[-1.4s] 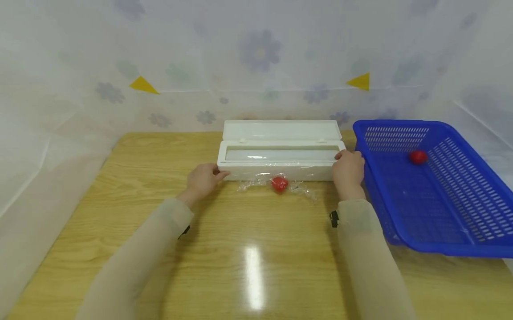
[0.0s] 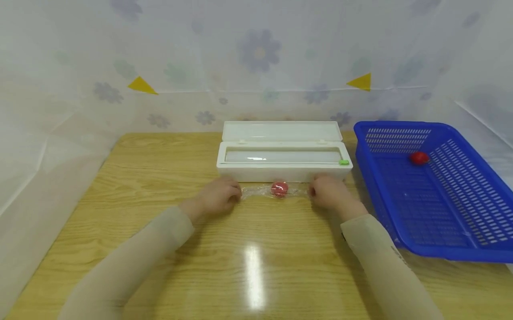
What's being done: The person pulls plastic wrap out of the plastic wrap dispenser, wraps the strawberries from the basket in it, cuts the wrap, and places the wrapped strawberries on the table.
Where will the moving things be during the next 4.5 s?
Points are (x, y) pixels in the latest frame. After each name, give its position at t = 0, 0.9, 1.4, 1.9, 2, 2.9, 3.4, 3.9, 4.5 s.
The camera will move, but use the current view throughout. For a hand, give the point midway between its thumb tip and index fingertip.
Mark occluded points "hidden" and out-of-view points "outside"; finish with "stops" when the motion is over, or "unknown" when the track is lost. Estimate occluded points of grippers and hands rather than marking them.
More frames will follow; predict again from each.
red strawberry: (280, 188) (279, 188) (282, 190) (279, 175) (278, 174) (270, 177) (266, 168) (267, 166) (283, 172)
clear plastic wrap sheet: (277, 189) (277, 188) (281, 190) (276, 179) (276, 178) (271, 177) (271, 172) (274, 169) (286, 171)
left hand: (240, 199) (273, 189) (274, 190) (272, 179) (272, 178) (273, 168) (269, 159) (268, 159) (281, 166)
right hand: (316, 196) (288, 191) (292, 192) (289, 180) (288, 179) (280, 179) (283, 178) (289, 174) (298, 164)

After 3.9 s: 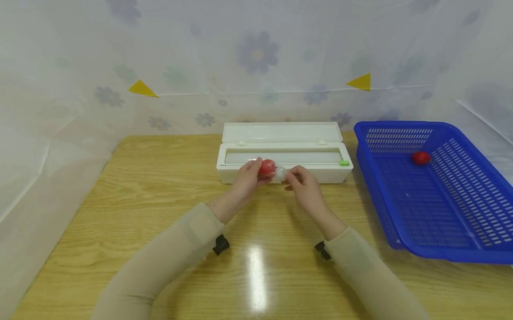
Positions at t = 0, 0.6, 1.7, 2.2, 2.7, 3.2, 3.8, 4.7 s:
red strawberry: (267, 168) (283, 174) (282, 165) (282, 167) (281, 169) (263, 159) (199, 155) (189, 167)
clear plastic wrap sheet: (273, 171) (285, 172) (282, 162) (282, 164) (281, 166) (263, 156) (198, 152) (190, 164)
left hand: (267, 160) (281, 168) (281, 159) (281, 161) (279, 163) (259, 154) (196, 150) (187, 161)
right hand: (289, 175) (298, 165) (289, 158) (288, 159) (286, 163) (294, 159) (299, 167) (303, 170)

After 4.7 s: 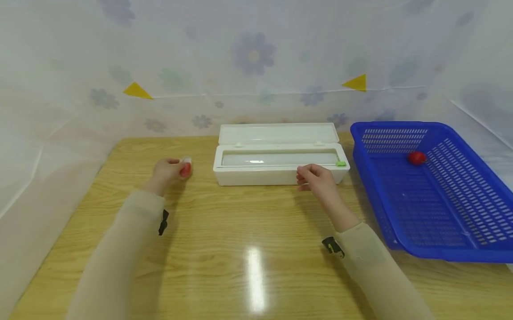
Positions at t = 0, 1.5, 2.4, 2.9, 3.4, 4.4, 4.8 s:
left hand: (183, 163) (236, 159) (236, 156) (235, 154) (234, 153) (231, 147) (229, 143)
right hand: (300, 172) (303, 175) (311, 155) (319, 156) (329, 155) (333, 144) (334, 141)

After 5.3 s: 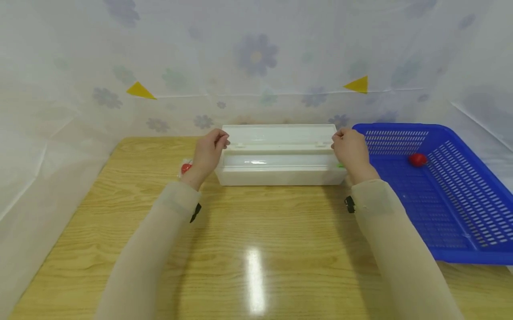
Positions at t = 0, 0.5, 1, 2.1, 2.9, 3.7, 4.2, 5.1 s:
clear plastic wrap sheet: (281, 148) (281, 146) (282, 153) (281, 188) (282, 211) (280, 216) stops
left hand: (230, 137) (227, 133) (224, 143) (214, 204) (219, 240) (225, 246) (227, 247) (228, 237)
right hand: (337, 136) (340, 134) (347, 146) (355, 205) (351, 240) (332, 249) (330, 256) (332, 249)

